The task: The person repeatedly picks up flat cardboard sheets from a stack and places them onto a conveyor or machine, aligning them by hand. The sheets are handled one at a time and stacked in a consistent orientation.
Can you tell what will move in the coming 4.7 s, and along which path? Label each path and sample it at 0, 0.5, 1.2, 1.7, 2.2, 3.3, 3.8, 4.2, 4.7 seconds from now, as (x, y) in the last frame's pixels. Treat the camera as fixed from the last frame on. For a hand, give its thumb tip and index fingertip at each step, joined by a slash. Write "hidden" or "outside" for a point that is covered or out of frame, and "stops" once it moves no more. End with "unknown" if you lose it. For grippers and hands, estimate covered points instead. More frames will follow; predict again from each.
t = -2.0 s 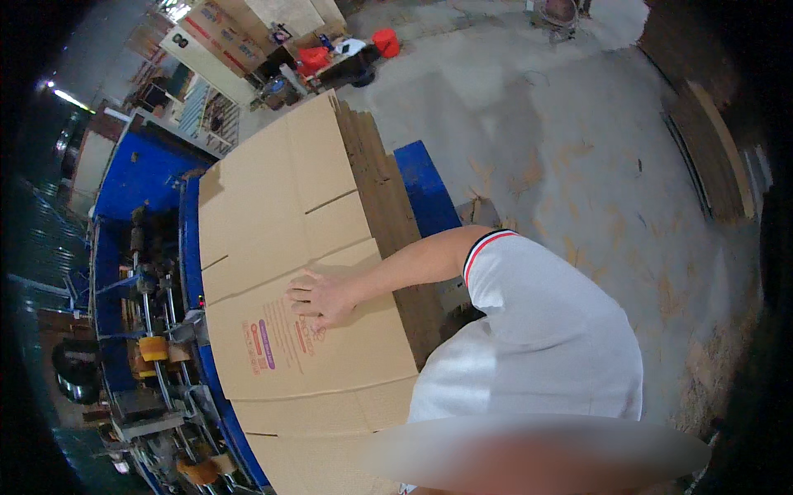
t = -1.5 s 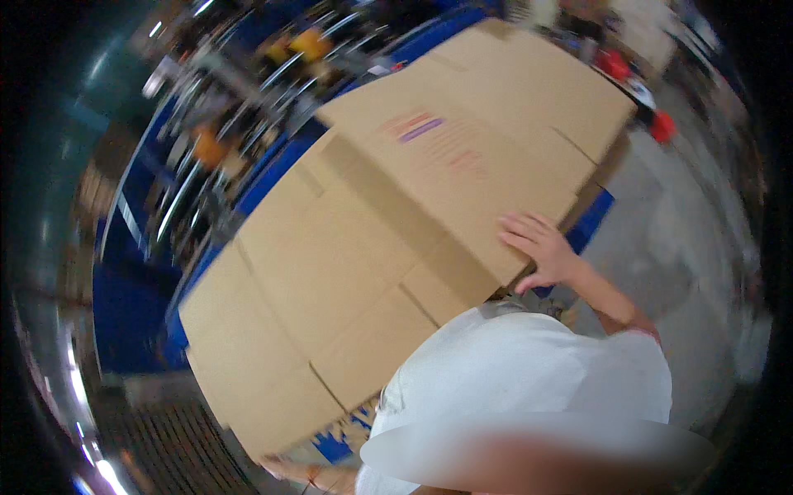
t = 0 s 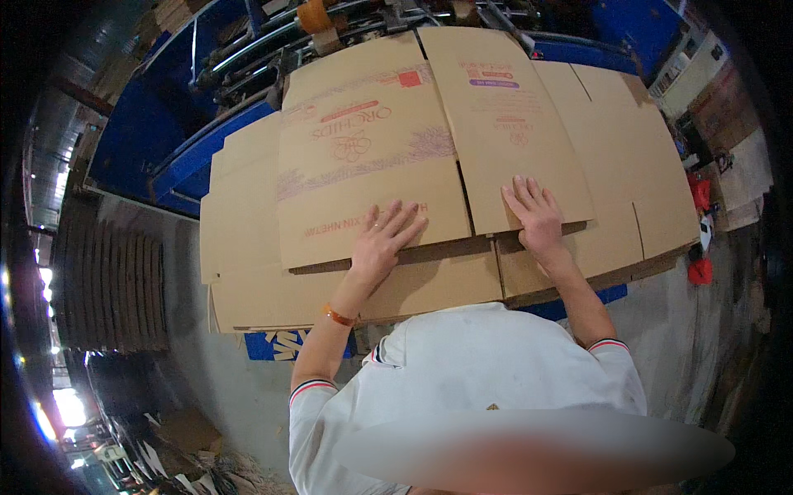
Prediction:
printed cardboard box sheet: (428, 142) (403, 102) (380, 28) (380, 28) (380, 28) hidden hidden hidden hidden
printed cardboard box sheet: (434, 266) (434, 266) (358, 194) (352, 189) (388, 190) (418, 140) (406, 81) (363, 36) (363, 36)
printed cardboard box sheet: hidden hidden hidden hidden hidden (408, 196) (408, 196) (408, 196) (376, 185)
left hand: (394, 252)/(424, 219) (397, 174)/(417, 151) (220, 245)/(213, 255) (188, 248)/(174, 258) (222, 324)/(209, 311) (371, 255)/(395, 223) (361, 164)/(382, 138) (283, 170)/(272, 163) (232, 223)/(224, 242)
right hand: (527, 216)/(509, 187) (511, 155)/(491, 129) (502, 102)/(506, 81) (503, 133)/(503, 115) (656, 260)/(653, 266) (474, 252)/(478, 212) (459, 156)/(454, 124) (471, 129)/(483, 102) (482, 132)/(488, 117)

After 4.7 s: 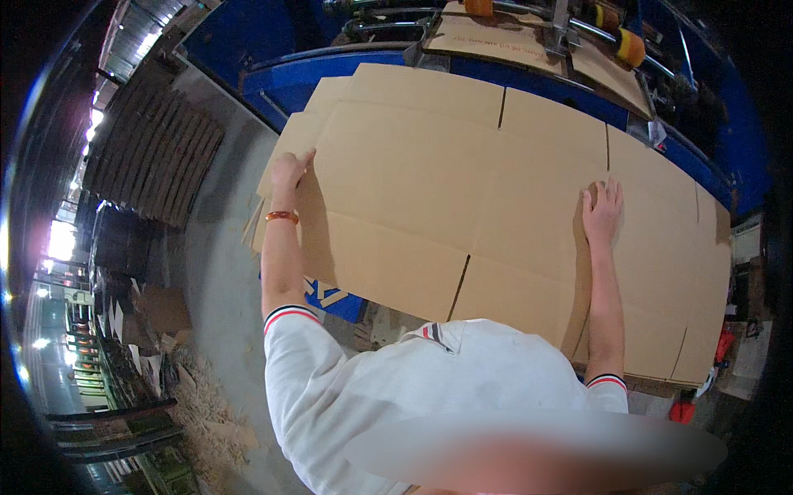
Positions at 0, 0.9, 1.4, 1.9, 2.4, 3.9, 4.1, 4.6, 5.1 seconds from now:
printed cardboard box sheet: (496, 198) (513, 208) (563, 190) (576, 169) (567, 149) (569, 50) (569, 50) hidden hidden
printed cardboard box sheet: hidden hidden (696, 287) (696, 287) (696, 287) (524, 209) (532, 209) (558, 184) (556, 179)
left hand: (314, 152)/(297, 165) (275, 200)/(261, 180) (360, 207)/(354, 187) (433, 234)/(472, 213) (466, 170)/(492, 153) (290, 236)/(268, 209) (267, 193)/(255, 178) (416, 225)/(437, 205) (437, 236)/(475, 221)
right hand: (589, 192)/(600, 182) (667, 390)/(663, 381) (649, 302)/(665, 294) (574, 283)/(572, 256) (586, 214)/(586, 188) (668, 387)/(661, 384) (661, 394)/(660, 384) (626, 290)/(641, 275) (567, 292)/(573, 262)

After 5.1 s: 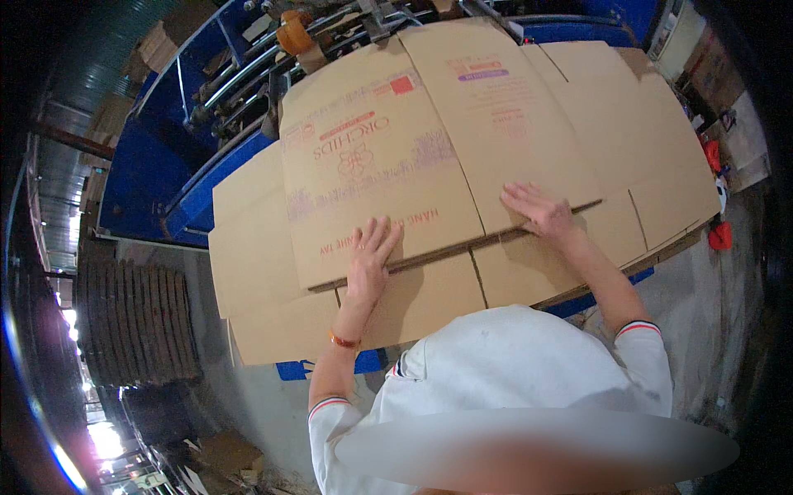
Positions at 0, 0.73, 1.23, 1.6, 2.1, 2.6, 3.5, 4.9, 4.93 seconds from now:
printed cardboard box sheet: (428, 142) (348, 43) (348, 43) (348, 43) (348, 43) hidden hidden hidden hidden
printed cardboard box sheet: (496, 266) (496, 266) (379, 207) (384, 216) (416, 186) (425, 165) (395, 100) (342, 42) (342, 42)
printed cardboard box sheet: hidden hidden hidden hidden hidden (630, 144) (630, 144) (334, 286) (373, 249)
left hand: (378, 260)/(398, 226) (226, 275)/(207, 283) (219, 287)/(216, 298) (203, 388)/(195, 358) (221, 319)/(203, 310) (357, 275)/(358, 246) (364, 172)/(378, 142) (213, 360)/(217, 309) (250, 365)/(248, 322)
right hand: (526, 225)/(509, 197) (550, 128)/(549, 112) (599, 139)/(604, 129) (653, 211)/(665, 206) (684, 246)/(677, 238) (574, 201)/(580, 168) (487, 129)/(476, 103) (593, 222)/(606, 204) (612, 225)/(628, 211)

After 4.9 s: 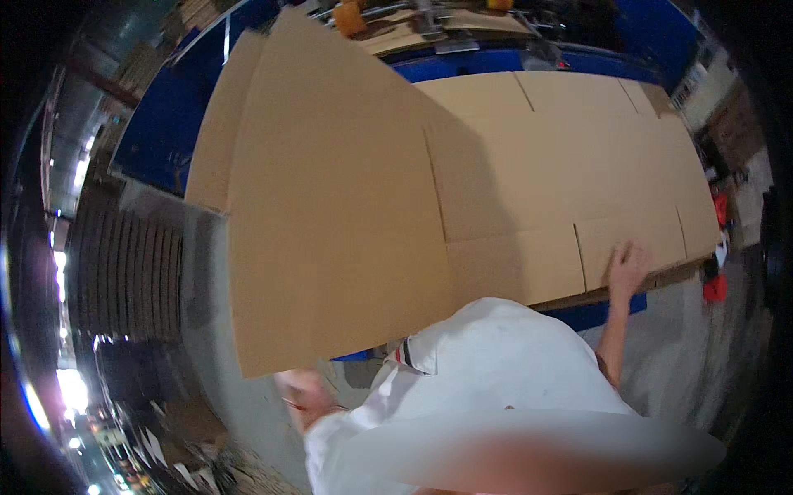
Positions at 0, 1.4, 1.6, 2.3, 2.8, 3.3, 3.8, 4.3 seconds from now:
printed cardboard box sheet: (458, 186) (467, 127) (468, 147) (461, 111) (463, 99) (461, 102) (381, 42) (381, 42)
printed cardboard box sheet: hidden (615, 115) (615, 115) (615, 115) (615, 115) (615, 115) (615, 115) (400, 177)
left hand: (265, 310)/(269, 268) (394, 240)/(420, 212) (389, 243)/(418, 212) (305, 141)/(313, 161) (312, 144)/(310, 163) (418, 257)/(414, 217) (319, 159)/(292, 151) (262, 213)/(257, 234)
right hand: (614, 250)/(631, 239) (529, 234)/(524, 201) (517, 243)/(516, 207) (570, 79)/(557, 90) (560, 88)/(564, 87) (532, 240)/(533, 195) (527, 122)/(533, 95) (536, 171)/(537, 151)

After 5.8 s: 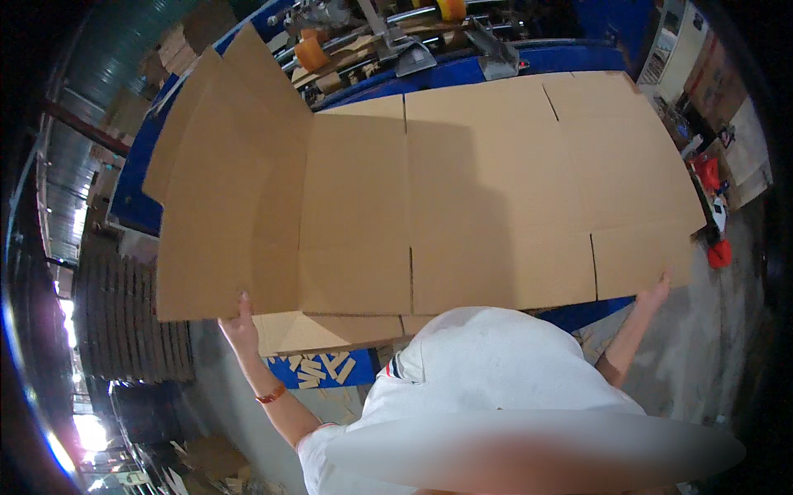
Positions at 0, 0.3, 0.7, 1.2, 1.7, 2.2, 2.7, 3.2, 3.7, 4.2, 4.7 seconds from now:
printed cardboard box sheet: (428, 192) (426, 188) (405, 157) (406, 138) (350, 74) (350, 74) (350, 74) (350, 74) hidden hidden hidden
printed cardboard box sheet: hidden (367, 328) (367, 328) (367, 328) (367, 328) (410, 210) (426, 190) (417, 198) (409, 169) (425, 152) (423, 150)
left hand: (243, 296)/(237, 290) (259, 297)/(246, 289) (337, 278)/(333, 253) (366, 259)/(386, 227) (335, 193)/(326, 173) (246, 269)/(239, 282) (180, 275)/(189, 271) (246, 325)/(225, 313) (269, 278)/(260, 274) (376, 273)/(400, 238) (381, 232)/(395, 204)
right hand: (672, 266)/(667, 258) (647, 256)/(659, 248) (561, 213)/(561, 186) (508, 230)/(501, 199) (500, 112)/(501, 91) (519, 135)/(521, 127) (538, 172)/(541, 157) (676, 243)/(674, 244) (621, 211)/(633, 193) (502, 248)/(494, 209) (489, 196)/(481, 179)

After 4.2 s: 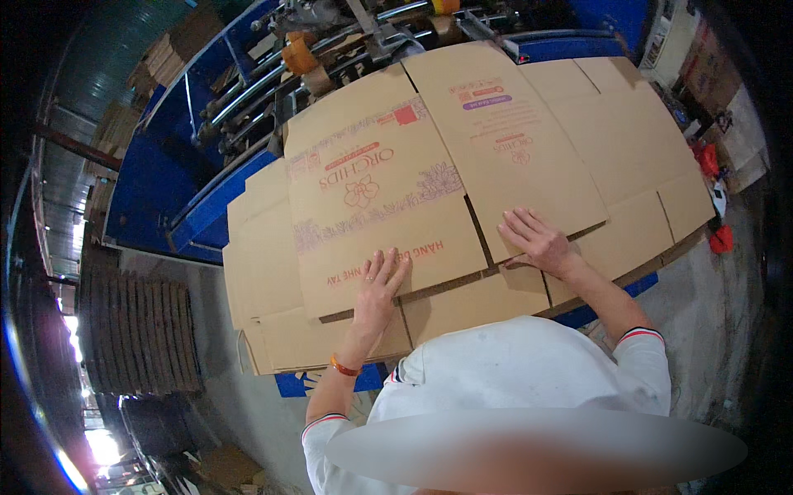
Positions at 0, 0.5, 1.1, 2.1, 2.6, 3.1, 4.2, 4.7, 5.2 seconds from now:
printed cardboard box sheet: (434, 173) (432, 173) (407, 145) (359, 67) (359, 67) (359, 67) hidden hidden hidden
printed cardboard box sheet: (619, 161) (619, 161) (619, 161) (381, 255) (319, 359) (416, 222) (417, 153) (366, 78) (366, 78)
printed cardboard box sheet: hidden hidden hidden hidden hidden (335, 361) (335, 361) (335, 361) (360, 273)
left hand: (385, 292)/(407, 256) (386, 248)/(400, 219) (375, 201)/(380, 174) (244, 296)/(233, 308) (206, 375)/(206, 339) (226, 336)/(213, 327) (375, 250)/(395, 218) (274, 255)/(261, 250) (229, 264)/(216, 275)
right hand: (512, 262)/(504, 224) (497, 208)/(489, 191) (484, 158)/(469, 135) (507, 157)/(508, 140) (582, 213)/(590, 195) (686, 253)/(682, 249) (510, 212)/(498, 186) (519, 153)/(521, 132) (519, 138)/(520, 124)

